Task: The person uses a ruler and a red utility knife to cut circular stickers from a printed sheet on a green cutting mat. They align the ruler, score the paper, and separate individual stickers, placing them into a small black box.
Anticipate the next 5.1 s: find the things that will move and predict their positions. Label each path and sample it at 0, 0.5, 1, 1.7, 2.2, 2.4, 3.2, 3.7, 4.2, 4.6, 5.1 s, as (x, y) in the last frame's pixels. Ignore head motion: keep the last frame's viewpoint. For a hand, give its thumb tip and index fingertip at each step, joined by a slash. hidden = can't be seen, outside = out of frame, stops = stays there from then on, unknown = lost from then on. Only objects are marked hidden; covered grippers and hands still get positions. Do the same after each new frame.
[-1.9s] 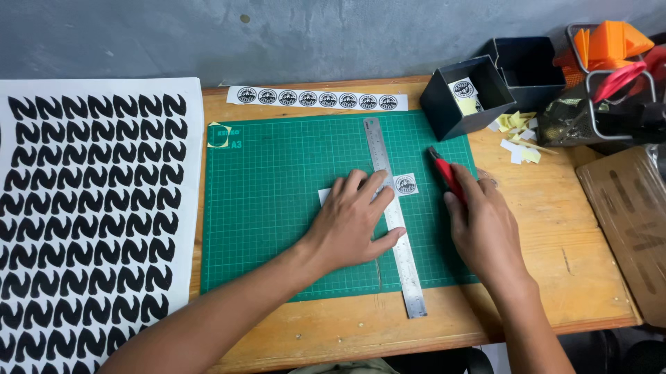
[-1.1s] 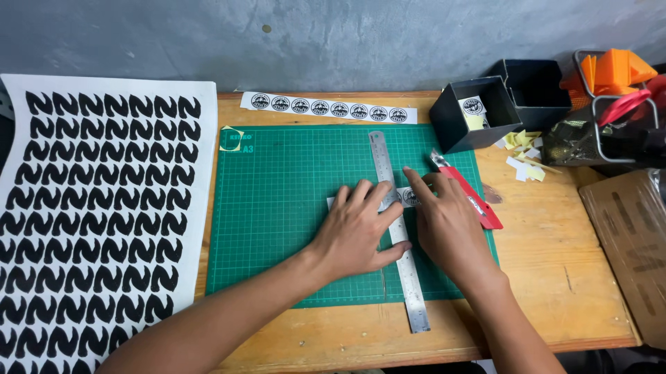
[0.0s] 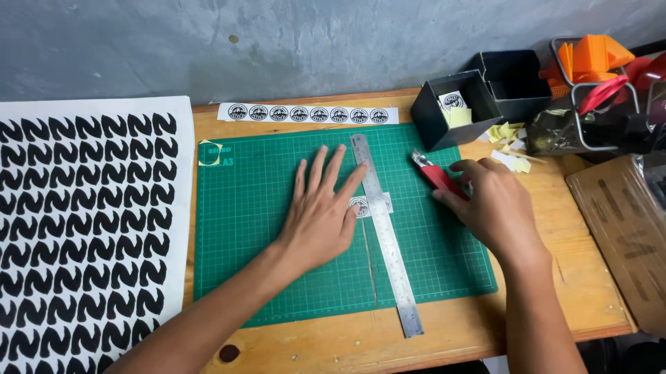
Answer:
red utility knife: (443, 182) (418, 185) (416, 185) (416, 184) (415, 184) (415, 184) (421, 180) (420, 181) (421, 181) (422, 186) (392, 217)
short strip of round logo stickers: (360, 207) (378, 203) (383, 205) (385, 204) (386, 204) (386, 204) (367, 205) stops
left hand: (353, 208)/(366, 166) (369, 206)/(363, 161) (396, 243)/(375, 176) (395, 250)/(375, 183) (394, 247)/(372, 181) (396, 250)/(374, 187) (399, 246)/(377, 209) (401, 256)/(378, 210) (401, 257)/(378, 215) (395, 256)/(376, 221) (394, 258)/(377, 226)
right hand: (436, 194)/(454, 175) (406, 197)/(411, 178) (402, 197)/(409, 179) (401, 197)/(410, 179) (401, 197)/(409, 178) (403, 198)/(409, 179) (411, 188)/(412, 177) (409, 191)/(410, 177) (408, 189)/(409, 176) (416, 208)/(413, 184) (395, 230)/(391, 200)

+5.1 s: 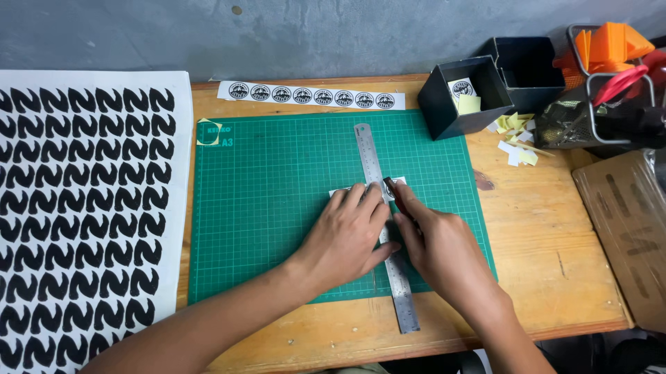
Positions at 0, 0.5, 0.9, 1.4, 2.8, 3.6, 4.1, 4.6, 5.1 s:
red utility knife: (399, 203) (396, 232) (453, 194) (446, 186) (446, 186) (446, 186) (446, 186) (435, 165) (423, 167)
short strip of round logo stickers: (367, 191) (333, 194) hidden hidden hidden (356, 202) (358, 196) (380, 200) (377, 196)
left hand: (394, 248)/(378, 213) (395, 243)/(381, 214) (394, 237)/(376, 214) (387, 231)/(377, 212) (386, 231)/(380, 212) (382, 204)/(378, 206) (340, 189)/(372, 151) (365, 190)/(366, 144) (366, 196)/(364, 141)
right hand: (397, 218)/(395, 187) (401, 256)/(402, 213) (447, 212)/(455, 179) (406, 219)/(398, 182) (405, 219)/(392, 167) (404, 198)/(417, 151) (471, 137)/(468, 140) (427, 178)/(435, 159) (405, 188)/(418, 168)

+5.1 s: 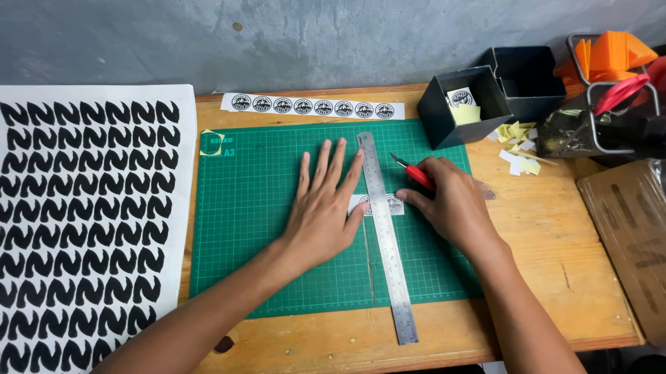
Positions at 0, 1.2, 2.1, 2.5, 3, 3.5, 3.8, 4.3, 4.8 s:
steel ruler: (386, 236) (385, 253) (387, 250) (386, 250) (385, 250) (385, 242) stops
red utility knife: (419, 177) (417, 178) (418, 176) (420, 176) (421, 176) (429, 173) (438, 169) (434, 170) (431, 172)
short strip of round logo stickers: (376, 205) (386, 199) (397, 198) stops
left hand: (365, 205)/(362, 151) (396, 265)/(379, 194) (410, 259)/(391, 185) (395, 258)/(387, 188) (393, 260)/(385, 189) (392, 251)/(385, 181) (396, 255)/(387, 181) stops
right hand: (404, 197)/(417, 177) (399, 195)/(418, 178) (394, 192)/(422, 181) (393, 191)/(423, 181) (396, 188)/(423, 180) (407, 180)/(429, 179) (419, 172)/(436, 170) (417, 175)/(433, 172) (417, 177)/(433, 172)

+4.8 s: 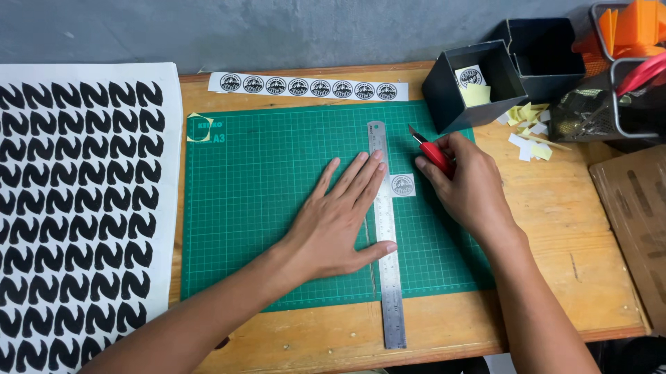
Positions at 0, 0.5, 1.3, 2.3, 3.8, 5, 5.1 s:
red utility knife: (436, 157) (435, 159) (435, 159) (435, 158) (407, 202) (465, 188) (454, 177)
left hand: (397, 245)/(386, 165) (398, 245)/(386, 165) (399, 244)/(386, 165) (399, 245)/(388, 175) (392, 252)/(385, 195) (398, 241)/(380, 200) (395, 239)/(374, 205)
right hand: (419, 162)/(437, 156) (419, 163)/(435, 157) (418, 164)/(434, 157) (418, 164)/(433, 157) (409, 221)/(408, 178) (463, 210)/(470, 172) (461, 202)/(463, 163)

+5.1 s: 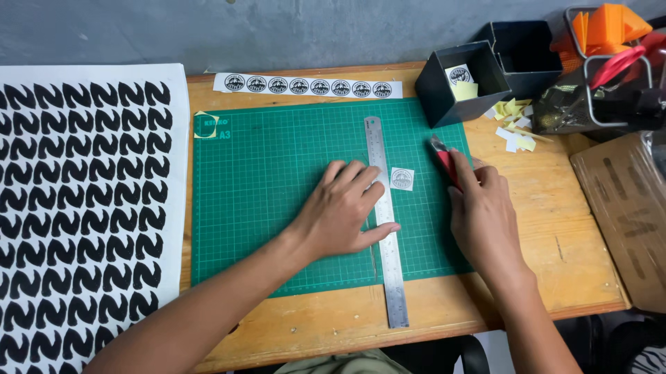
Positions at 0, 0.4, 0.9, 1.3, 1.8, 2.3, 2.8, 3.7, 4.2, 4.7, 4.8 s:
steel ruler: (386, 219) (387, 218) (387, 219) (388, 219) (389, 221) (389, 221) (391, 223) (379, 229) stops
red utility knife: (448, 166) (457, 169) (457, 169) (457, 169) (439, 158) (440, 153) (429, 152) (426, 158) stops
short strip of round logo stickers: hidden (368, 183) (365, 185) (367, 183) (364, 178) (389, 183) stops
square-cut round logo sticker: (402, 179) (402, 179) (401, 179) (417, 153) hidden hidden hidden hidden hidden hidden hidden
left hand: (395, 227)/(375, 196) (394, 227)/(383, 188) (391, 224)/(385, 188) (394, 224)/(385, 187) (350, 178)/(360, 137) (378, 180)/(365, 136) (401, 227)/(399, 168) (390, 229)/(375, 173) stops
right hand: (455, 192)/(456, 155) (412, 193)/(409, 146) (410, 190)/(407, 138) (426, 160)/(450, 97) (437, 151)/(445, 138) (433, 166)/(440, 144) (409, 178)/(419, 157) (404, 187)/(412, 163) stops

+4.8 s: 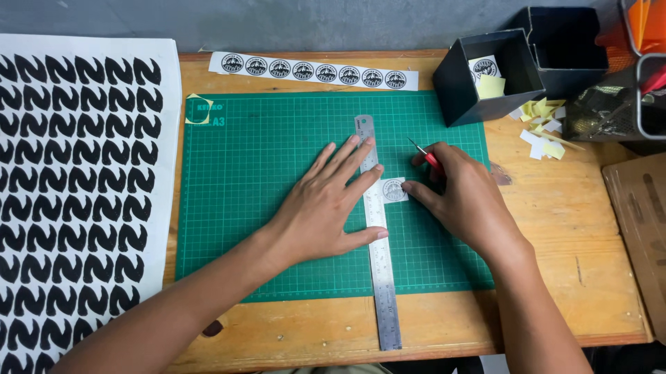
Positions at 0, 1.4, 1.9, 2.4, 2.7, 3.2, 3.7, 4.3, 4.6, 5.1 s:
red utility knife: (432, 161) (448, 153) (447, 152) (446, 152) (445, 152) (446, 152) (427, 152) stops
right hand: (411, 188)/(416, 162) (428, 175)/(430, 155) (425, 173)/(440, 165) (424, 172)/(439, 166) (424, 172)/(438, 166) (424, 171)/(437, 164) (398, 171)/(414, 155) stops

